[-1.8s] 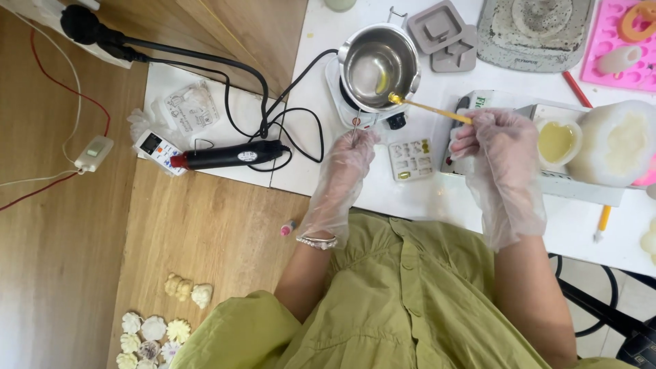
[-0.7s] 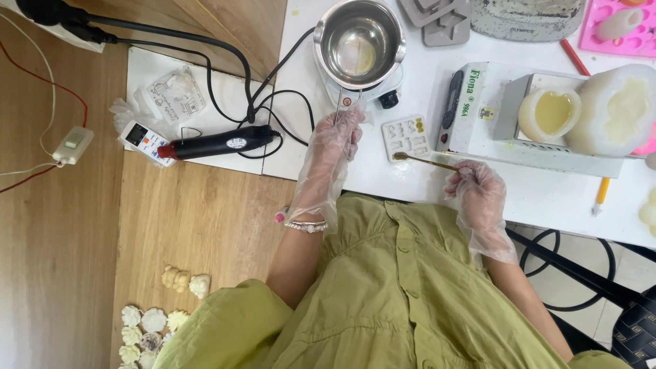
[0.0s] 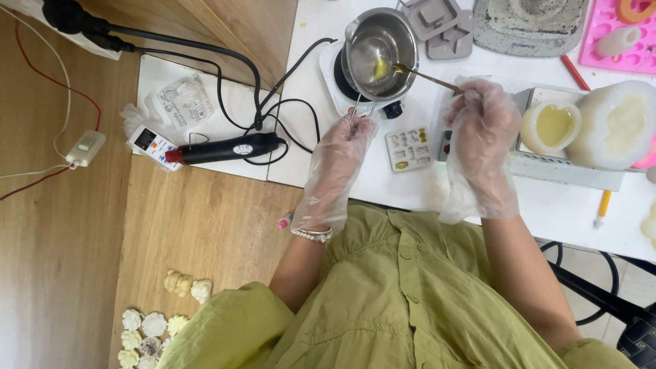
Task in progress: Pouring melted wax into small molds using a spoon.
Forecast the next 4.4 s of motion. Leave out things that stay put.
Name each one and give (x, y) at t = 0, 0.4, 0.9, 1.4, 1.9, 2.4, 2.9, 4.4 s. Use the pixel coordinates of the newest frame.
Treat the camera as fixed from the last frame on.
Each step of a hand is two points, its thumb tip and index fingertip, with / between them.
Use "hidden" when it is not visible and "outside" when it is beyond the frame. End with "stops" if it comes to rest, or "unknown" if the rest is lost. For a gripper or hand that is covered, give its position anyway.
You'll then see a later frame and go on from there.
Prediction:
steel melting pot: (380, 55) (384, 58) (377, 54) (363, 55) (364, 52) (368, 52) (380, 54) (362, 55)
long gold spoon: (430, 79) (415, 78) (423, 89) (440, 169) (432, 171) (436, 106) (415, 65) (432, 173)
left hand: (374, 119)/(371, 132) (372, 123)/(365, 138) (369, 122)/(367, 133) (362, 118)/(364, 130) (361, 118)/(365, 131) (363, 122)/(365, 130) (369, 121)/(366, 137) (361, 117)/(365, 129)
right hand: (479, 91)/(460, 89) (454, 70)/(440, 79) (465, 92)/(454, 95) (479, 176)/(468, 177) (468, 182)/(458, 180) (489, 128)/(475, 123) (451, 61)/(440, 70) (467, 180)/(456, 180)

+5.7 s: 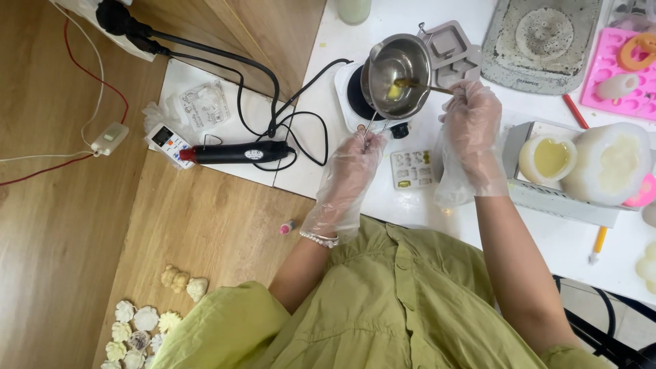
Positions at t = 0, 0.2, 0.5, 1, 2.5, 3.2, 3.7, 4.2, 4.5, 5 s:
steel melting pot: (399, 77) (401, 77) (401, 77) (384, 72) (396, 77) (400, 73) (383, 74) stops
long gold spoon: (428, 87) (427, 102) (427, 106) (440, 179) (432, 82) (428, 101) (448, 179) (436, 195) (435, 196) (444, 125)
right hand: (461, 94)/(449, 91) (462, 99)/(447, 106) (466, 109)/(455, 112) (479, 193)/(468, 193) (461, 84)/(448, 88) (467, 110)/(457, 112) (489, 198)/(479, 195) (471, 209)/(462, 206) (466, 214)/(458, 208) (492, 150)/(472, 142)

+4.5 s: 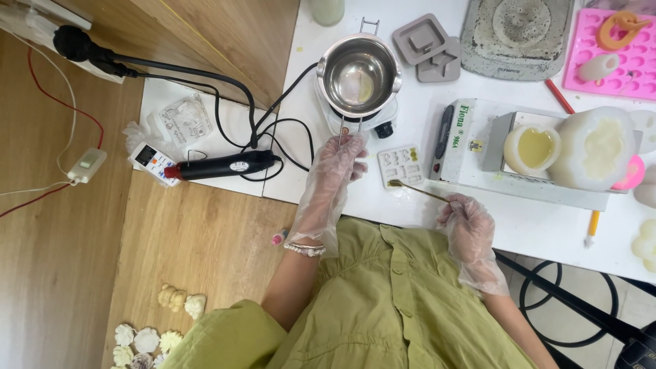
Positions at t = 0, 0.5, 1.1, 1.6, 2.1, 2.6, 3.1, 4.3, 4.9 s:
long gold spoon: (422, 192) (420, 122) (401, 94) (402, 102) (425, 172) (427, 170) (407, 82) (424, 176) (422, 194)
left hand: (359, 136)/(356, 142) (365, 141)/(369, 154) (367, 145)/(364, 162) (364, 147)/(362, 161) (359, 137)/(359, 149) (362, 138)/(363, 148) (364, 142)/(361, 156) (359, 140)/(358, 150) (359, 141)/(357, 152)
right hand: (455, 206)/(446, 201) (470, 142)/(449, 136) (438, 83)/(425, 95) (443, 97)/(433, 104) (464, 180)/(453, 180) (467, 195)/(451, 184) (440, 78)/(428, 85) (464, 184)/(453, 184) (457, 205)/(448, 202)

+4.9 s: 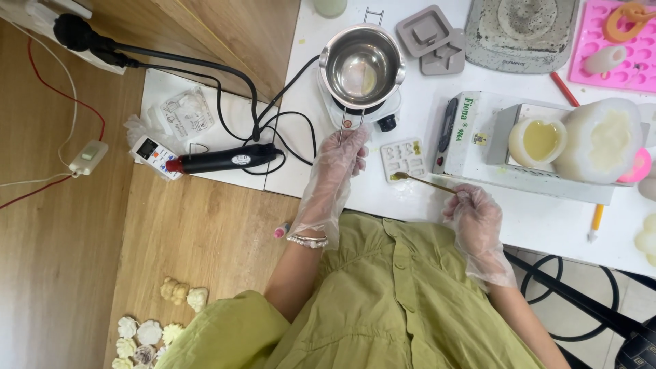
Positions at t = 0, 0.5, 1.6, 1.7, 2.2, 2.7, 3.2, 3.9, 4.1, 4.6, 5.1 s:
steel melting pot: (362, 66) (376, 61) (374, 56) (368, 58) (360, 56) (364, 53) (361, 57) (373, 61) (377, 54) (379, 61) (365, 58)
long gold spoon: (426, 182) (446, 114) (402, 87) (407, 87) (433, 166) (428, 179) (427, 182) (412, 68) (413, 66) (402, 92) (428, 124)
right hand: (462, 194)/(453, 191) (496, 138)/(478, 132) (441, 88)/(431, 93) (449, 94)/(439, 97) (474, 179)/(463, 180) (461, 190)/(452, 190) (461, 206)/(452, 191) (445, 78)/(431, 79) (448, 74)/(435, 74) (436, 93)/(429, 97) (471, 136)/(461, 139)

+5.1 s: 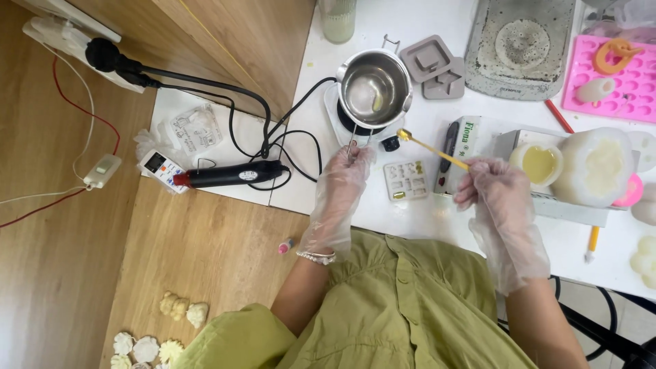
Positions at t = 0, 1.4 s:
long gold spoon: (435, 151) (445, 164)
right hand: (476, 164)/(467, 166) (490, 190)/(475, 183)

